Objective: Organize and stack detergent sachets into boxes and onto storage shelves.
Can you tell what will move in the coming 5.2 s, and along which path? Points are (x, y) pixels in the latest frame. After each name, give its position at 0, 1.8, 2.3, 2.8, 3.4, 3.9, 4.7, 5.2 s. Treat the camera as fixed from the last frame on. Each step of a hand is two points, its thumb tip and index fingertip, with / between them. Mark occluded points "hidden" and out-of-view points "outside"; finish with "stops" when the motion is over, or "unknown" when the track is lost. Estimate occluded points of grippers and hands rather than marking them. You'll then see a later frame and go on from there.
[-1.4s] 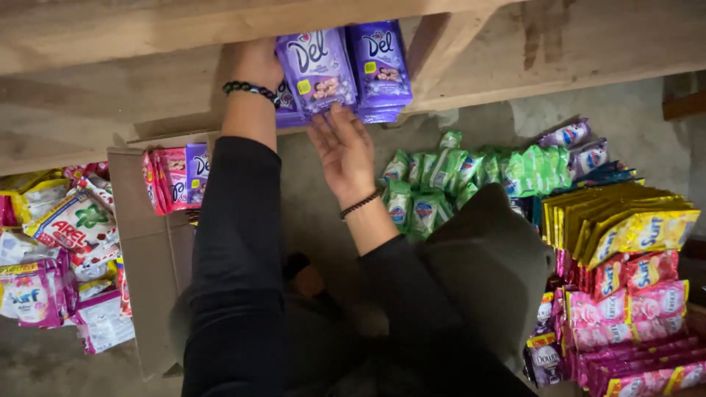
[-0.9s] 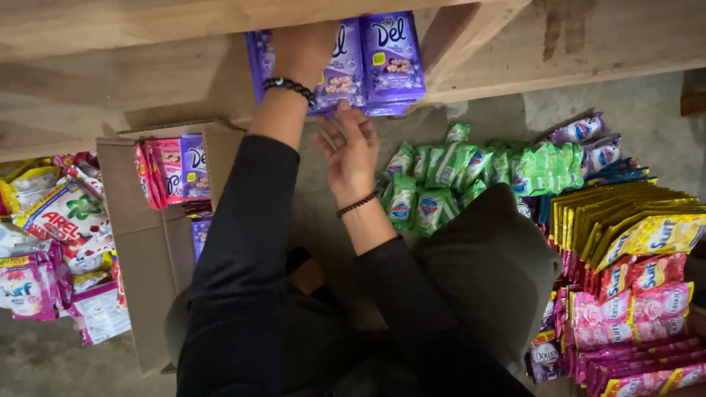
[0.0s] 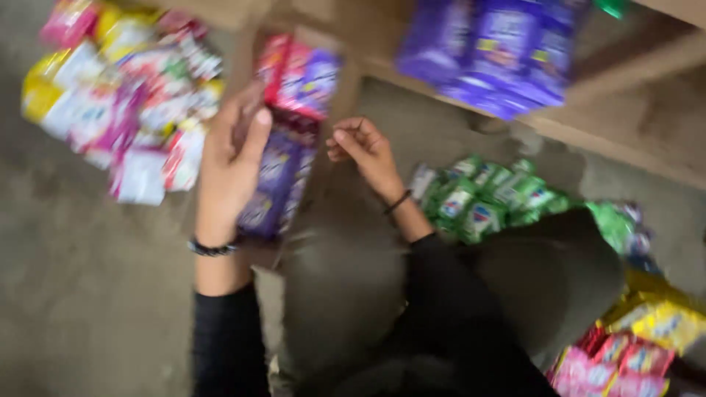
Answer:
purple Del sachet strip: hidden (377, 94) (507, 138) (425, 199) (569, 234) (601, 276) (470, 140) (405, 146)
left hand: (275, 122)/(269, 91) (306, 178)/(255, 124) (338, 137)/(331, 92) (458, 48)/(463, 40) (630, 212)/outside (462, 216)/(493, 190) (377, 46)/(396, 42) (341, 44)/(429, 44)
right hand: (342, 134)/(337, 128) (461, 72)/outside unknown

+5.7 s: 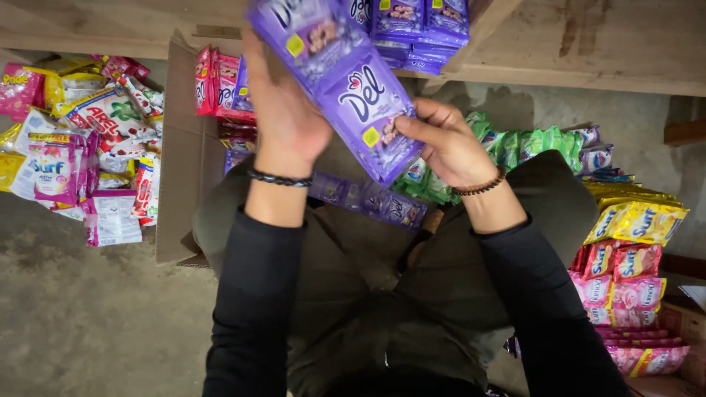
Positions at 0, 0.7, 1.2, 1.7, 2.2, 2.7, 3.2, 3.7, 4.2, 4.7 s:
purple Del sachet strip: (340, 75) (329, 62) (246, 112) (357, 128) (403, 94) (378, 70) (257, 77) (262, 95) (439, 120) (434, 125)
left hand: (246, 29)/(311, 4) (310, 44)/(344, 19) (31, 7)/outside (243, 9)/outside (365, 75)/(412, 64) (375, 77)/(388, 55) (200, 42)/(244, 3) (63, 32)/outside (390, 94)/(425, 90) (436, 119)/(448, 119)
right hand: (403, 123)/(389, 110) (375, 121)/(366, 120) (408, 220)/(399, 213) (488, 187)/(493, 108) (423, 59)/outside (411, 64)/(432, 11) (378, 184)/(366, 170) (496, 211)/(478, 190) (483, 53)/outside (460, 47)/(469, 41)

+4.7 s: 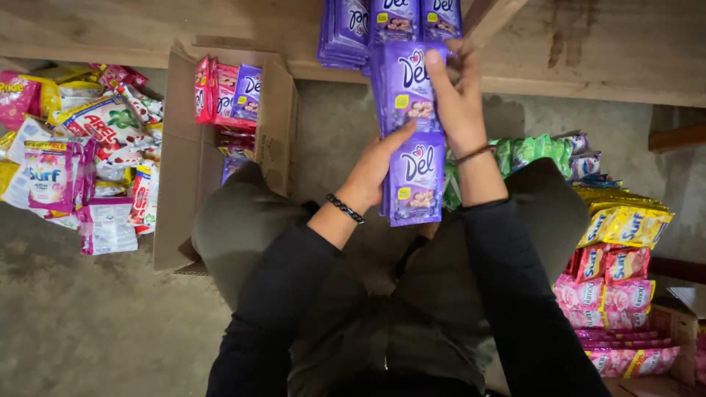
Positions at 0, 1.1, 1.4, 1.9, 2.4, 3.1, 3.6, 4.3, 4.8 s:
purple Del sachet strip: (413, 132) (395, 49) (409, 30) (417, 43) (423, 47) (411, 29) stops
purple Del sachet strip: hidden hidden hidden hidden hidden (172, 248) (209, 228) (181, 218) (158, 130)
left hand: (413, 126)/(426, 125) (373, 25)/(361, 11) outside outside (438, 18)/outside (125, 252)/(128, 238) (222, 242)/(222, 245) (183, 210)/(172, 204) (205, 197)/(120, 173)
right hand: (430, 57)/(438, 51) (426, 105)/(418, 96) (444, 66)/(436, 58) (433, 68)/(442, 67) (440, 71)/(451, 71) (214, 203)/(213, 197) (235, 240)/(228, 236) (195, 230)/(176, 204) (176, 68)/(167, 45)

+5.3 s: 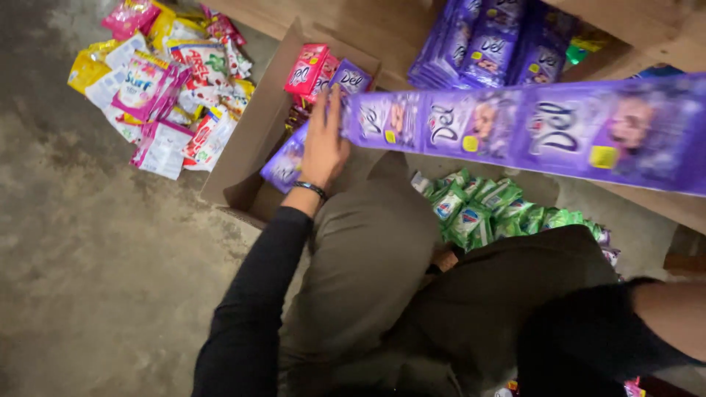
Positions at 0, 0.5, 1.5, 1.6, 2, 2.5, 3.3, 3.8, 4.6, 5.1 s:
purple Del sachet strip: (485, 127) (535, 220) (634, 207) (537, 181) (448, 151) (457, 149) (373, 122) (380, 126) (491, 169) (466, 152)
left hand: (339, 135)/(333, 83) (603, 86)/(633, 66) (485, 151)/(507, 126) (455, 93)/(474, 69) (404, 78)/(418, 67) (409, 85)/(455, 78) (335, 52)/(366, 40) (246, 2)/outside (487, 183)/(492, 162) (463, 148)/(471, 131)

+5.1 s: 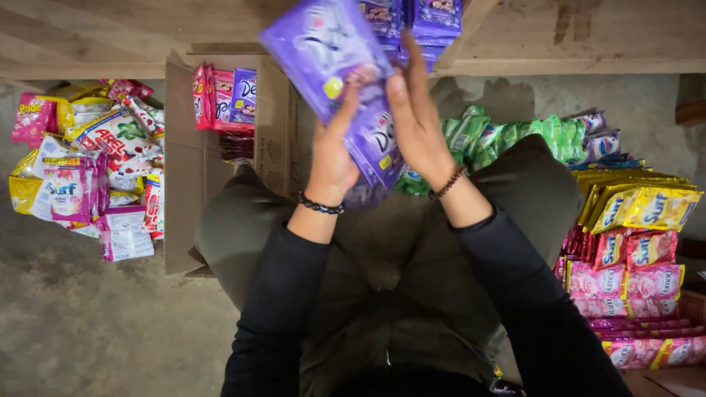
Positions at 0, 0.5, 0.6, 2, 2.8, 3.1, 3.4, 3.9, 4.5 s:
purple Del sachet strip: (351, 97) (320, 91) (296, 88) (413, 138) (360, 121) (356, 121) (346, 102) (343, 17) (330, 14)
left hand: (350, 92)/(357, 67) (304, 76)/(341, 50) (272, 69)/(314, 42) (384, 107)/(423, 107) (350, 105)/(366, 93) (347, 102)/(337, 90) (339, 88)/(317, 66) outside outside
right hand: (398, 82)/(416, 33) (373, 124)/(370, 111) (370, 146)/(361, 135) (432, 76)/(463, 24) (394, 136)/(390, 126) (384, 131)/(384, 133) (387, 123)/(380, 117) (382, 93)/(376, 87) (376, 64)/(374, 56)

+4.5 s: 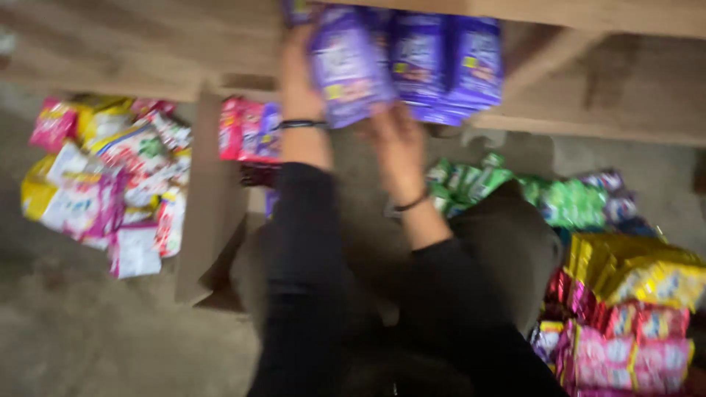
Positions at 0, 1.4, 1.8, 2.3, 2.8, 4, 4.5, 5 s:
purple Del sachet strip: (344, 61) (407, 71) (414, 67) (388, 35) (388, 35) (388, 35) (388, 35) hidden
purple Del sachet strip: (270, 202) (270, 202) (270, 202) (271, 212) (271, 219) (301, 62) (506, 92) (516, 85)
left hand: (317, 23)/(320, 10) (394, 30)/(392, 22) (414, 37)/(407, 24) (273, 109)/(256, 68) (260, 225)/(256, 223) (277, 171)/(202, 116) (374, 163)/(376, 106) (383, 86)/(380, 84)
right hand: (383, 108)/(382, 100) (415, 109)/(406, 110) (417, 111)/(411, 111) (328, 128)/(324, 122) (269, 205)/(269, 204) (326, 32)/(331, 7) unknown

